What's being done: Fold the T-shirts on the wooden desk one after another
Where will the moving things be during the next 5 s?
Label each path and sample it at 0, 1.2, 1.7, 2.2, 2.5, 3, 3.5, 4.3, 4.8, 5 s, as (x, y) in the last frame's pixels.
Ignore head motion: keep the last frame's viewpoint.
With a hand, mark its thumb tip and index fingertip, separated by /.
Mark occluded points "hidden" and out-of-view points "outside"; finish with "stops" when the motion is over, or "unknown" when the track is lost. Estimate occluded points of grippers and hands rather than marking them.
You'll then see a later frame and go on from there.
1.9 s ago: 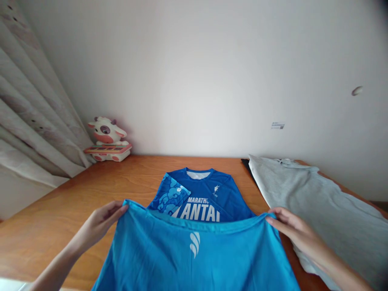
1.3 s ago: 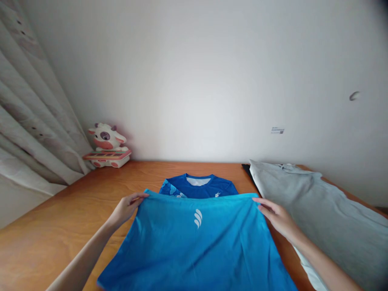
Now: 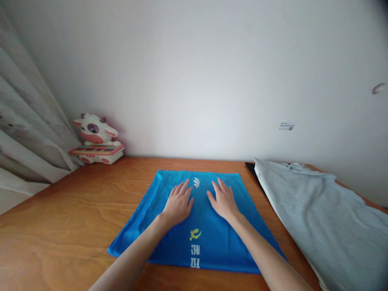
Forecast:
blue T-shirt: (198, 220) (198, 222) (200, 233) (204, 247) stops
left hand: (190, 196)/(191, 186) (117, 265)/(132, 263) unknown

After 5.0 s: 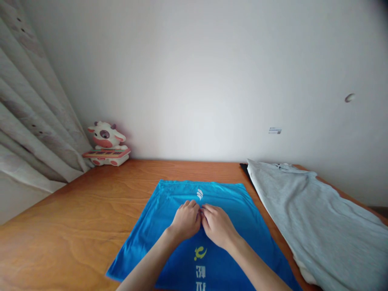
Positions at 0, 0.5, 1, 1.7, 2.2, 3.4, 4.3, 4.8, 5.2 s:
blue T-shirt: (200, 236) (200, 236) (200, 236) (200, 236) (200, 236) (200, 236) (200, 236) (200, 236) (202, 227)
left hand: (197, 211)/(199, 215) (199, 205)/(199, 197) (172, 199)/(171, 190) (202, 187)/(202, 191) (201, 191)/(200, 183) (178, 182)/(179, 184) (173, 185)/(172, 179) (173, 182)/(172, 178) (173, 183)/(168, 184)
right hand: (205, 214)/(198, 212) (202, 209)/(201, 198) (228, 203)/(232, 193) (206, 186)/(204, 191) (205, 191)/(206, 183) (228, 186)/(225, 185) (229, 187)/(234, 181) (230, 187)/(236, 183) (231, 187)/(236, 186)

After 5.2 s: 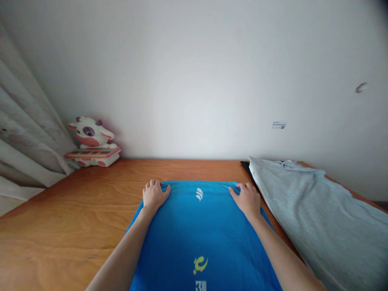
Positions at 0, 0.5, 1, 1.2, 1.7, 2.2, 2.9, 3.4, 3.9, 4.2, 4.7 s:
blue T-shirt: (200, 236) (201, 236) (203, 236) (204, 238) (217, 236) (374, 214) (377, 236) outside stops
left hand: (168, 185)/(162, 186) (169, 182)/(165, 189) (163, 196)/(160, 198) (163, 192)/(161, 194) (171, 180)/(173, 179) (280, 135)/(279, 120) outside (221, 225)/(236, 219) (180, 202)/(179, 190) (183, 203)/(181, 193) (182, 204)/(180, 193)
right hand: (232, 188)/(237, 187) (230, 186)/(234, 194) (235, 203)/(237, 199) (239, 202)/(240, 201) (255, 204)/(249, 202) outside (363, 243)/(381, 238) (305, 216)/(304, 208) (217, 204)/(219, 194) (218, 206)/(220, 196) (219, 207)/(220, 198)

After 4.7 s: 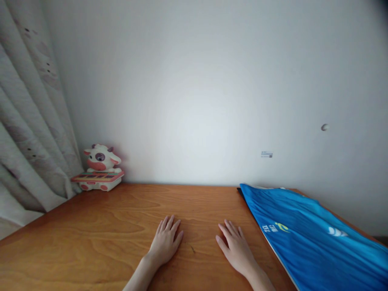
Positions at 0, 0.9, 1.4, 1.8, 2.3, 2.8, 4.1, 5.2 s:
blue T-shirt: (312, 238) (319, 242) (293, 250) (274, 252) (215, 247) (194, 248) (163, 238) (115, 226)
grey T-shirt: (341, 241) (341, 241) (341, 241) (341, 241) (341, 241) (341, 241) (333, 251) (265, 242)
left hand: (181, 232)/(179, 221) (180, 232)/(178, 221) (181, 232)/(179, 222) (180, 232)/(179, 222) (186, 237)/(187, 217) (174, 231)/(172, 221) (150, 229)/(151, 223) (107, 218)/(104, 215)
right hand: (218, 238)/(219, 227) (270, 230)/(271, 231) (219, 233)/(221, 241) (232, 228)/(240, 220) (192, 277)/(188, 268) (256, 231)/(269, 228) (282, 228)/(282, 234) (199, 260)/(201, 264)

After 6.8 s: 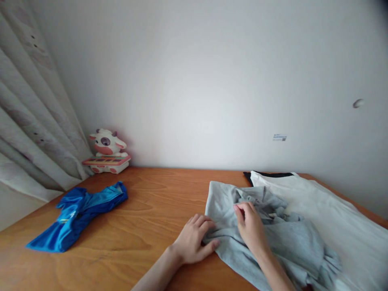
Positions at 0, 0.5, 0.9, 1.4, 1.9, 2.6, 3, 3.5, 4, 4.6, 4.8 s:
grey T-shirt: (270, 234) (257, 231) (200, 234) (149, 236) (146, 238) (115, 212) (97, 198) stops
white T-shirt: (336, 222) (336, 222) (336, 222) (336, 222) (336, 222) (336, 222) (336, 222) (336, 222) (354, 261) (232, 227) (231, 220)
left hand: (218, 244)/(217, 225) (192, 207)/(192, 204) unknown
right hand: (234, 208)/(234, 214) (211, 229)/(209, 228) (212, 224)/(218, 205) (217, 229)/(217, 216) (217, 229)/(218, 223) (217, 229)/(218, 226) (218, 225)/(218, 225) (264, 209)/(265, 204) (289, 215)/(284, 215) (195, 242)/(191, 245) (215, 226)/(213, 223)

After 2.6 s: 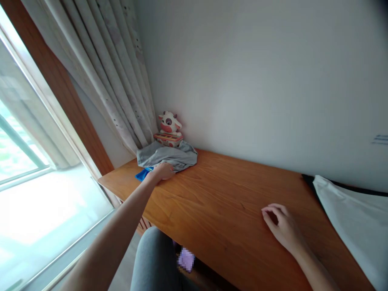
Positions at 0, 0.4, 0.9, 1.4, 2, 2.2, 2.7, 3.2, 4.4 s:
grey T-shirt: (193, 168) (182, 156) stops
white T-shirt: (359, 226) (359, 226) (359, 226) outside (295, 205) (298, 198) (244, 184) (273, 195) (204, 156)
right hand: (264, 212)/(263, 211) (266, 208)/(264, 208) (331, 214)/(334, 210) (370, 232)/(361, 231) (244, 211)/(240, 212) (267, 206)/(264, 203) (264, 207)/(271, 196) (286, 201)/(285, 197) (289, 198)/(281, 201)

